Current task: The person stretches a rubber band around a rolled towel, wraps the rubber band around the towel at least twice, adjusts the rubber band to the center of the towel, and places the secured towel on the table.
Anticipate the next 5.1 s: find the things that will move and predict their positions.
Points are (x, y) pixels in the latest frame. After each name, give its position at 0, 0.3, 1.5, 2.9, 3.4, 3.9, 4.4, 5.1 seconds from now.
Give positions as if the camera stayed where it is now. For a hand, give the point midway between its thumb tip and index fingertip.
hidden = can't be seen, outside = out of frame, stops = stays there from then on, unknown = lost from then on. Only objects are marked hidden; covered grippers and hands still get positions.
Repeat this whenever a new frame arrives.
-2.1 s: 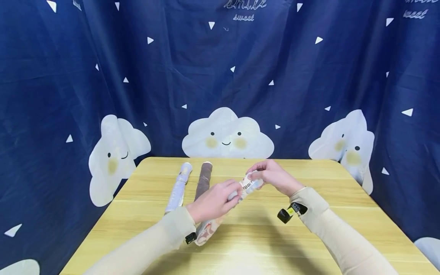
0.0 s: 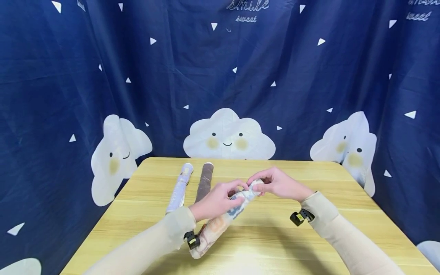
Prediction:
white cartoon-print rolled towel: (230, 212) (229, 211) (234, 207) stops
right hand: (249, 189) (247, 189) (250, 183) stops

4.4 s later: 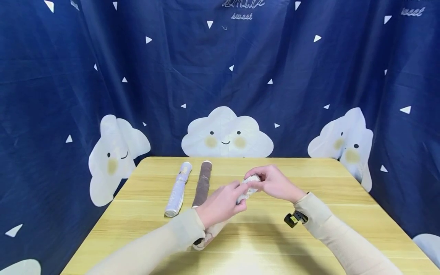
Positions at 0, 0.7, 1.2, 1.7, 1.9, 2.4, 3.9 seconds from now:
left hand: (245, 196) (240, 199) (244, 196) (237, 203) (238, 201) (239, 194) (244, 199)

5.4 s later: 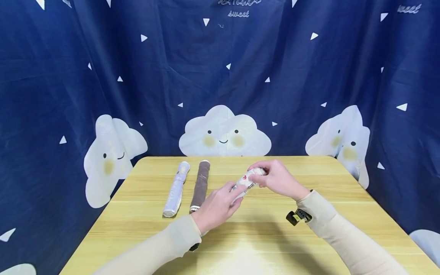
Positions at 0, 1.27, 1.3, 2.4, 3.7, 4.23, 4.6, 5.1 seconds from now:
white cartoon-print rolled towel: (232, 198) (238, 199) (238, 199) (241, 200) (240, 206) (240, 204) (239, 205) (237, 202)
left hand: (243, 195) (241, 203) (241, 203) (247, 198) (243, 205) (246, 202) (246, 198) (243, 199)
right hand: (248, 177) (252, 178) (252, 178) (251, 171) (254, 183) (254, 180) (254, 181) (251, 178)

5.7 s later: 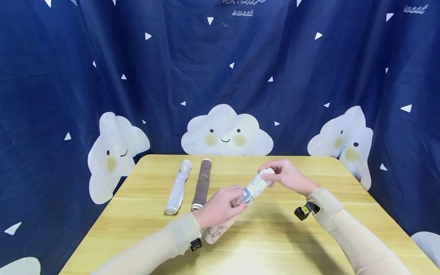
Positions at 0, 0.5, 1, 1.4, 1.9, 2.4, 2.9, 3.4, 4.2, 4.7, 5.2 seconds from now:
white cartoon-print rolled towel: (242, 202) (240, 204) (242, 202) (243, 196) (242, 195) (240, 198) (241, 201) (242, 197) (240, 193) (242, 196) (240, 192)
left hand: (241, 206) (242, 199) (250, 200) (247, 199) (244, 199) (241, 203) (242, 202) (247, 198) (246, 196) (244, 198) (241, 196)

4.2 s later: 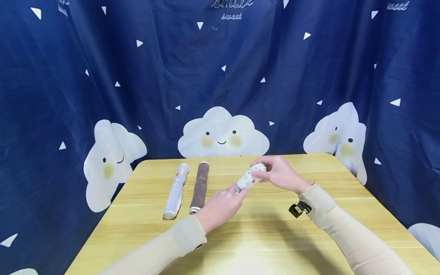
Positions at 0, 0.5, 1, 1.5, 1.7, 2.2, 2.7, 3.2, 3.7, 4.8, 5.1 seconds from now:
white cartoon-print rolled towel: (236, 193) (237, 196) (235, 193) (237, 193) (236, 195) (235, 197) (238, 196) (236, 195) (237, 195) (244, 201) (245, 203)
thin rubber band: hidden hidden hidden hidden hidden (237, 195) hidden hidden hidden (245, 199) (247, 201)
left hand: (242, 196) (239, 198) (237, 196) (234, 202) (236, 201) (234, 195) (242, 198) (241, 197) (239, 203) (244, 200) (240, 204)

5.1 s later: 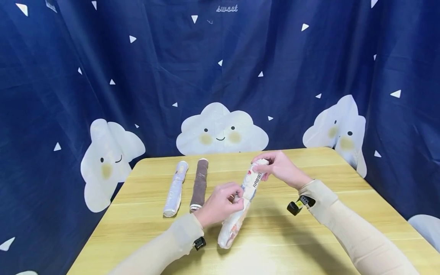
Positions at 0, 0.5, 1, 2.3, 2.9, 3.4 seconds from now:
white cartoon-print rolled towel: (244, 200) (242, 199) (243, 198) (238, 191) (229, 183) (224, 181)
thin rubber band: (245, 199) (243, 196) (244, 197) (239, 190) (229, 178) (225, 176)
left hand: (239, 202) (241, 198) (243, 201) (236, 187) (227, 176) (224, 174)
right hand: (251, 168) (251, 167) (252, 166) (243, 156) (250, 157) (253, 163)

